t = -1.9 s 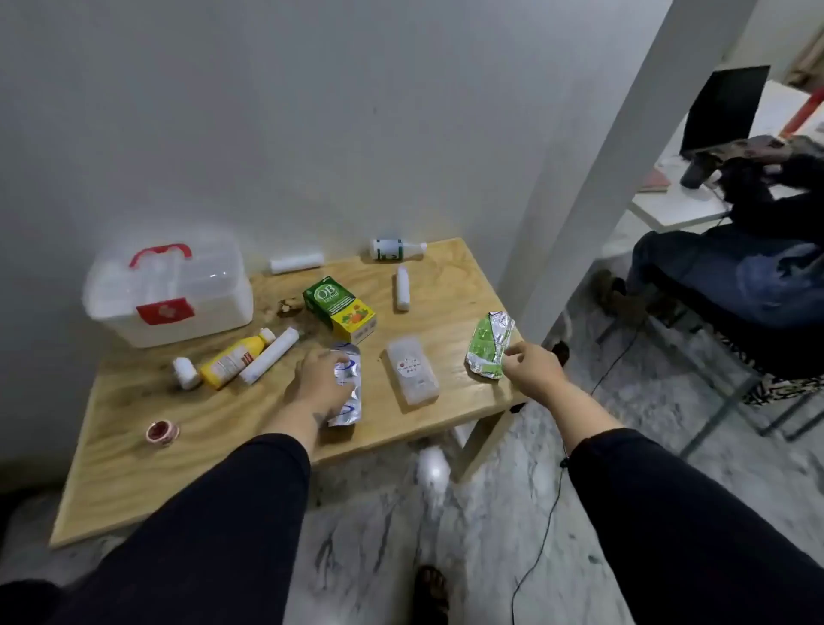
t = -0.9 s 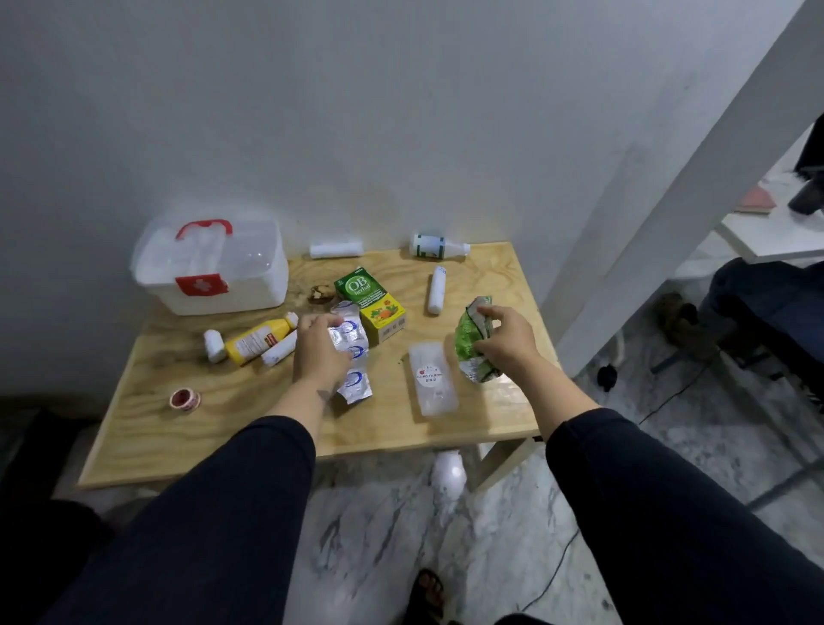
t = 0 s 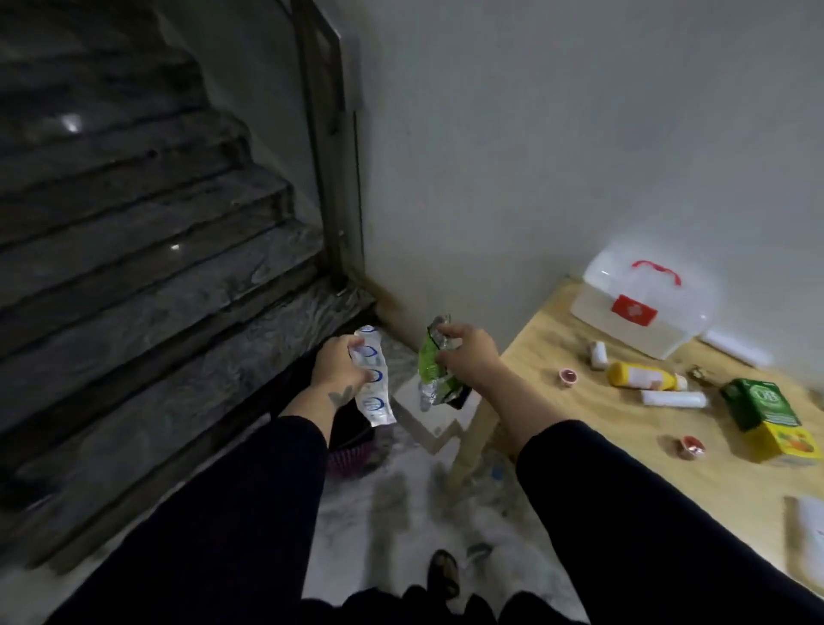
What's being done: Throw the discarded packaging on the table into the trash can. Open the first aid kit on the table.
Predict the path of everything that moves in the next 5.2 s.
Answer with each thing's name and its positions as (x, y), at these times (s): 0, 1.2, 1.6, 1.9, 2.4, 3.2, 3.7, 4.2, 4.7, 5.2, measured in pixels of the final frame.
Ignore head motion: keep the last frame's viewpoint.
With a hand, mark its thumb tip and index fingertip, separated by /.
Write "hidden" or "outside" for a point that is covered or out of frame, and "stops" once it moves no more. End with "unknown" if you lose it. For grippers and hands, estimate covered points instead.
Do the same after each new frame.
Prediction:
white first aid kit with clear lid: (644, 299) (644, 299) (644, 299) (644, 299) (644, 299) (638, 299) (639, 297) (644, 283) (655, 277) (663, 284)
left hand: (376, 375)/(363, 343) (315, 378)/(313, 371) (342, 314)/(349, 303) (421, 287)/(433, 275) (587, 282)/(608, 265) (610, 292)/(644, 262) (613, 289)/(648, 256) (650, 243)/(674, 216) (668, 209)/(691, 179) (659, 228)/(683, 189)
right hand: (444, 355)/(438, 328) (346, 365)/(341, 358) (378, 316)/(375, 306) (465, 296)/(466, 280) (644, 311)/(652, 285) (627, 324)/(647, 287) (634, 317)/(636, 299) (686, 289)/(734, 265) (668, 314)/(706, 307) (698, 324)/(732, 320)

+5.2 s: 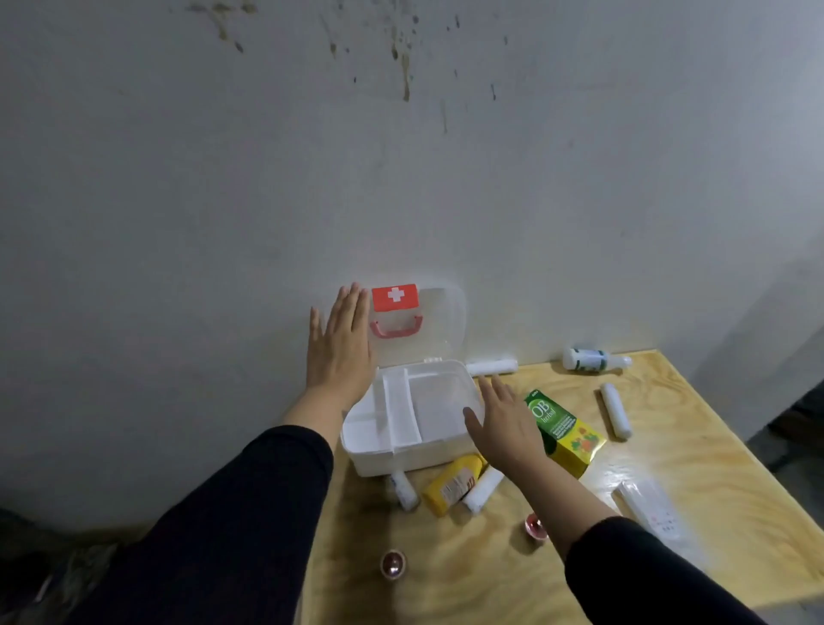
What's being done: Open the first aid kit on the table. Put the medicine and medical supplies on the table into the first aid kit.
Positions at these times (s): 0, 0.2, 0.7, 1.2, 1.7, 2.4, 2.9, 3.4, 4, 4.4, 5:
green and yellow medicine box: (564, 432) (546, 419) (542, 402) (493, 360) (425, 403) (427, 417) stops
clear plastic pack with label: (661, 522) (661, 522) (661, 522) (661, 522) hidden hidden (657, 519) (653, 513) (550, 381) (456, 387) (424, 406)
left hand: (365, 332)/(358, 283) (383, 390)/(369, 343) (395, 418)/(379, 390) (400, 421)/(376, 391) (400, 423)/(377, 392) (402, 418)/(380, 389) (581, 461)/(580, 443) (605, 504)/(600, 489) (502, 401)/(492, 371) (427, 427)/(389, 377) (410, 432)/(377, 390)
right hand: (464, 403)/(482, 372) (530, 424)/(539, 398) (564, 428)/(563, 402) (522, 374)/(516, 347) (441, 401)/(425, 383) (484, 399)/(472, 380) (673, 522)/(670, 500) (665, 538)/(677, 523) (570, 404)/(572, 369) (476, 397)/(466, 368) (431, 409)/(420, 390)

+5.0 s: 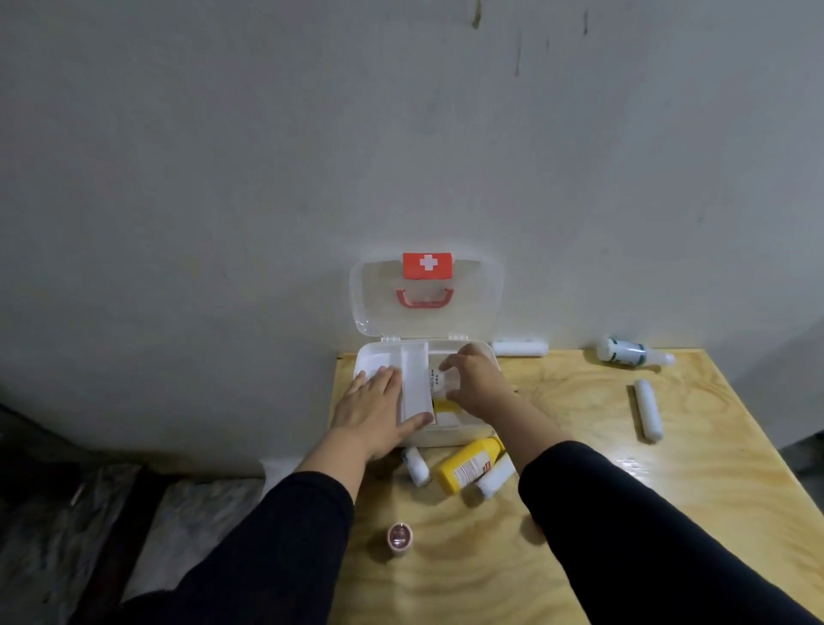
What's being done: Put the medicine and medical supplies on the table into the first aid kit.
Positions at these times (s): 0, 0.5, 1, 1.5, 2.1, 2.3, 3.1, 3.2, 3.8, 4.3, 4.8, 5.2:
yellow bottle with white cap: (470, 464) (470, 464) (470, 463) (472, 464) (542, 406) (547, 372) (466, 361) (464, 356) (470, 377) (469, 367) stops
left hand: (430, 409)/(398, 360) (428, 410)/(397, 364) (427, 411)/(398, 364) (427, 410)/(398, 363) (427, 411)/(397, 364) (430, 411)/(398, 363) (428, 410)/(397, 361) (428, 409)/(396, 361) (428, 409)/(399, 362) (479, 362)/(463, 321) (601, 375)/(577, 355) (614, 382)/(589, 369)
right hand: (452, 386)/(442, 364) (498, 374)/(489, 355) (509, 434)/(501, 428) (511, 427)/(507, 433) (572, 377)/(559, 369) (578, 338)/(567, 328) (475, 324)/(468, 315) (474, 319)/(465, 312) (477, 354)/(470, 340) (525, 373)/(528, 351) (669, 372)/(660, 353) (670, 364)/(659, 345)

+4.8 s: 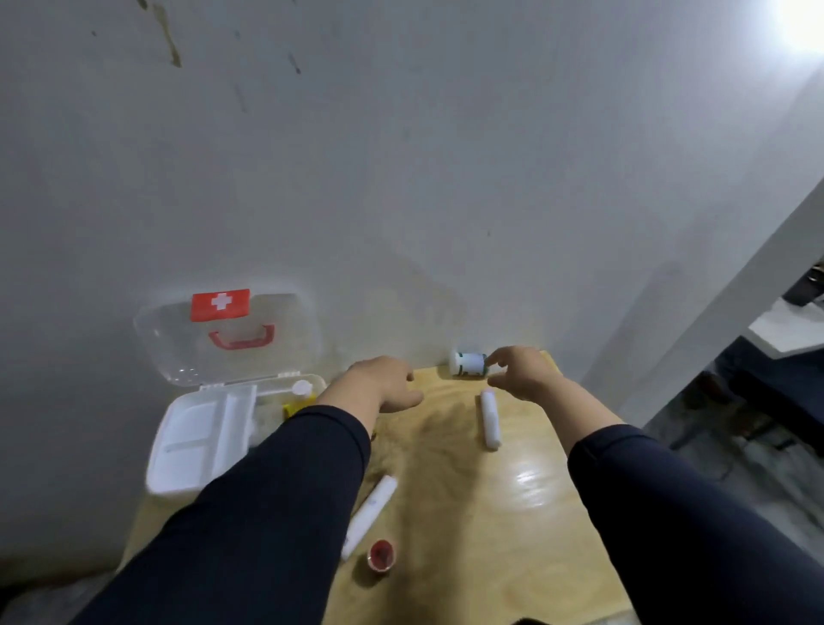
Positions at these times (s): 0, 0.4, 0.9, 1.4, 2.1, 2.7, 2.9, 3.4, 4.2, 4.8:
white bottle with green label: (470, 363) (479, 363) (479, 354) (423, 352) (305, 430) stops
white bandage roll: (491, 419) (491, 419) (491, 419) (491, 419) (491, 419) (491, 419) (491, 419) (490, 421) (415, 418) (430, 415)
left hand: (423, 393)/(411, 374) (450, 396)/(435, 385) (453, 395)/(433, 385) (379, 378)/(368, 359) (260, 476)/(241, 425) (268, 426)/(264, 394) (300, 408)/(310, 393) (395, 406)/(395, 403) (385, 431)/(380, 423) (384, 424)/(379, 417)
right hand: (490, 379)/(487, 362) (509, 369)/(501, 352) (499, 351)/(491, 338) (425, 324)/(428, 309) (293, 419)/(292, 399) (328, 416)/(329, 398) (371, 421)/(373, 404) (486, 398)/(484, 383) (404, 401)/(397, 390) (395, 383)/(397, 385)

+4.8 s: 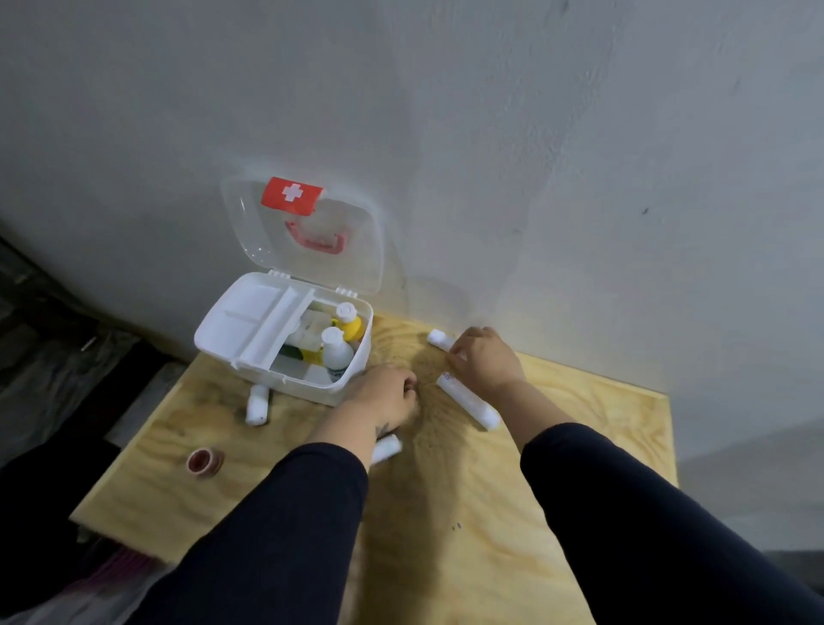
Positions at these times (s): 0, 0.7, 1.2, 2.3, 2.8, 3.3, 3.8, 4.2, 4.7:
white bandage roll: (469, 401) (467, 361) (381, 276) hidden (288, 352) stops
white bandage roll: (444, 341) (474, 348) (397, 245) hidden (308, 354) stops
long white bandage roll: (384, 450) (384, 450) (384, 450) (384, 450) (384, 450) (392, 440) (346, 435) (341, 453) (318, 399)
short white bandage roll: (257, 405) (257, 405) (257, 405) (257, 405) (257, 405) (257, 405) (252, 404) (259, 409) (225, 358)
left hand: (415, 386)/(417, 375) (432, 367)/(437, 355) (332, 293)/(347, 264) (245, 346)/(259, 313) (210, 425)/(232, 415) (190, 466)/(215, 448) (173, 419)/(197, 404) (183, 410)/(208, 396) (178, 351)/(196, 311)
right hand: (450, 349)/(454, 351) (462, 363)/(483, 333) (367, 266)/(401, 232) (272, 352)/(296, 302) (318, 472)/(291, 457) (317, 472)/(299, 465) (233, 410)/(258, 395) (250, 419)/(263, 403) (217, 368)/(233, 348)

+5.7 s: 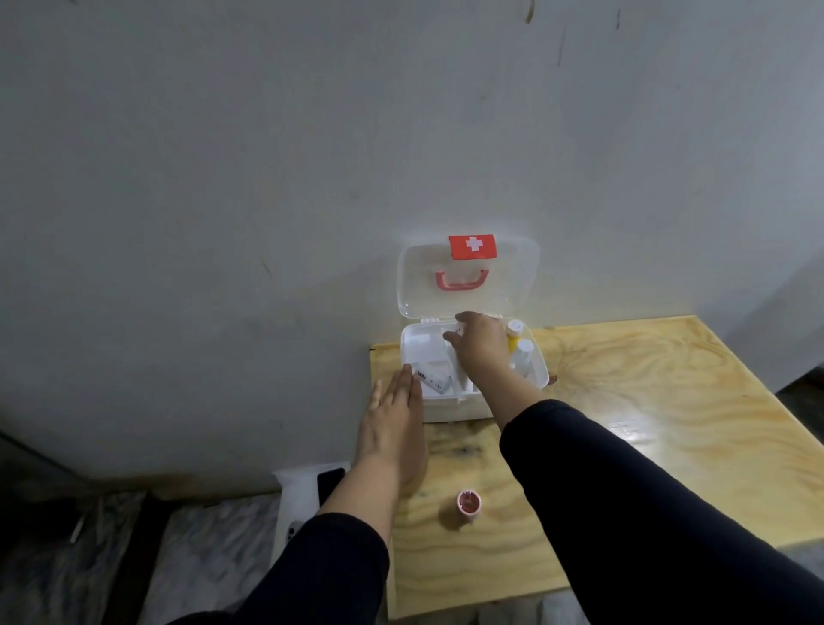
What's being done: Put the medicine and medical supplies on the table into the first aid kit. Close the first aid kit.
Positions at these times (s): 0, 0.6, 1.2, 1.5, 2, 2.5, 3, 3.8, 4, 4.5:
red and white tape roll: (469, 503) (469, 503) (469, 503) (466, 503) (461, 504) (452, 368) (414, 335) stops
red and white tape roll: (601, 473) (601, 473) (590, 478) (520, 484) (493, 429) (464, 370) (450, 361) (431, 348) stops
left hand: (416, 424)/(412, 366) (538, 422)/(532, 413) (552, 500)/(551, 486) (490, 486)/(481, 467) (431, 518)/(425, 497) (427, 433)/(408, 405) (462, 394)/(410, 333) (457, 395)/(418, 346) (456, 370)/(403, 331) (442, 260)/(419, 225)
right hand: (448, 331)/(460, 315) (588, 411)/(574, 399) (598, 489)/(574, 469) (520, 486)/(499, 470) (472, 503)/(451, 499) (453, 373)/(440, 357) (417, 334)/(405, 327) (430, 359)/(418, 329) (438, 342)/(433, 315) (488, 260)/(488, 224)

